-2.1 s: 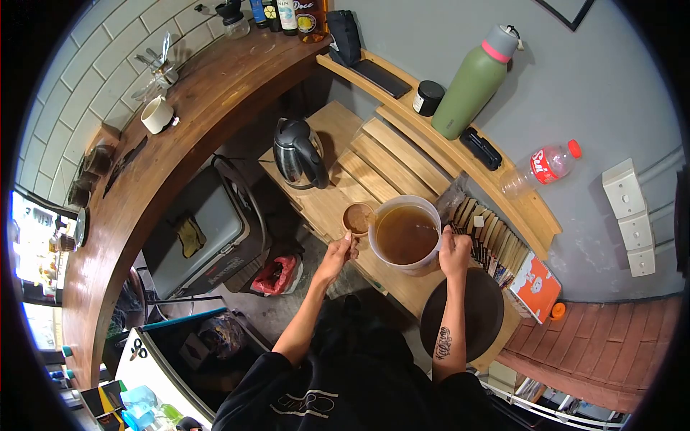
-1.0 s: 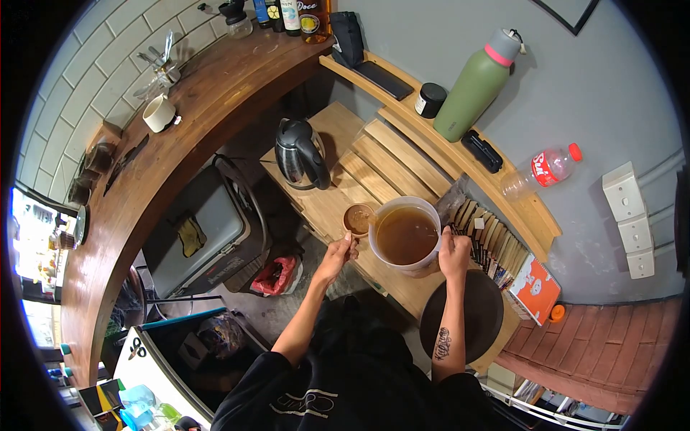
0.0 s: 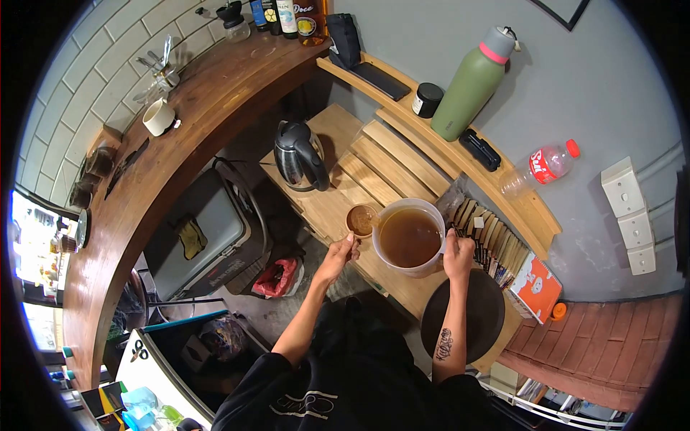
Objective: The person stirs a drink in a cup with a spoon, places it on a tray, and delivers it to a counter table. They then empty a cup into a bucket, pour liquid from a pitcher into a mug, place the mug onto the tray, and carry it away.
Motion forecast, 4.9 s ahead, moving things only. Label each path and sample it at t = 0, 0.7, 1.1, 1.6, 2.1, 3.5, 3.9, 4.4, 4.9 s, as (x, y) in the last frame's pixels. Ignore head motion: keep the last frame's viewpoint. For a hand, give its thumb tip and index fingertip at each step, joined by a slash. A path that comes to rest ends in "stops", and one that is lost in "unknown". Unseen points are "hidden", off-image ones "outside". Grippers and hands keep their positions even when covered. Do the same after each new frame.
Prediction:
small brown mug: (361, 221) (382, 230) (380, 246) (377, 281) (384, 320) (461, 316) (460, 315) (459, 316) (454, 325)
translucent plastic pitcher: (410, 237) (437, 252) stops
left hand: (349, 234)/(355, 250) (369, 242)/(369, 262) (369, 261)/(369, 280) (364, 303)/(366, 319) (365, 348)/(366, 360) (419, 327)/(412, 319) (424, 326)/(413, 321) (427, 326)/(412, 318) (416, 327)/(405, 315)
right hand: (450, 230)/(450, 248) (476, 258)/(473, 274) (479, 262)/(471, 277) (483, 262)/(472, 277) (451, 314)/(467, 302) (464, 332)/(482, 312) (475, 327)/(490, 309) (496, 315)/(507, 311) (495, 332)/(497, 334)

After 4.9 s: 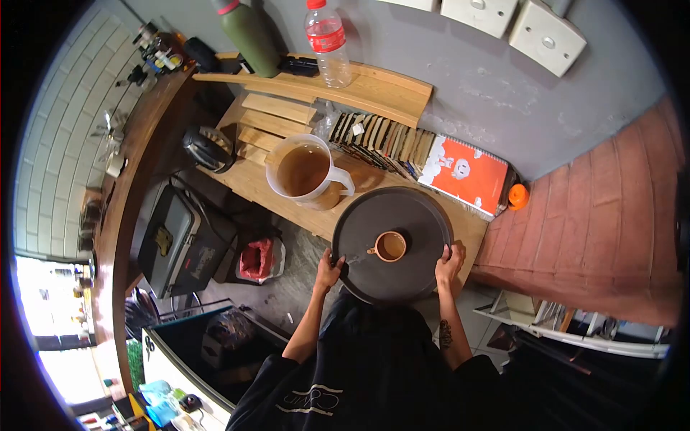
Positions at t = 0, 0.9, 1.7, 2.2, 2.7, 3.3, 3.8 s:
small brown mug: (390, 247) (437, 340) outside outside outside outside outside
round dark serving tray: (392, 246) (437, 343) outside outside outside outside outside
left hand: (344, 257)/(334, 248) (413, 292)/(408, 293) (529, 409)/(524, 404) outside outside outside outside
right hand: (447, 245)/(450, 247) (452, 387)/(447, 387) outside outside outside outside outside

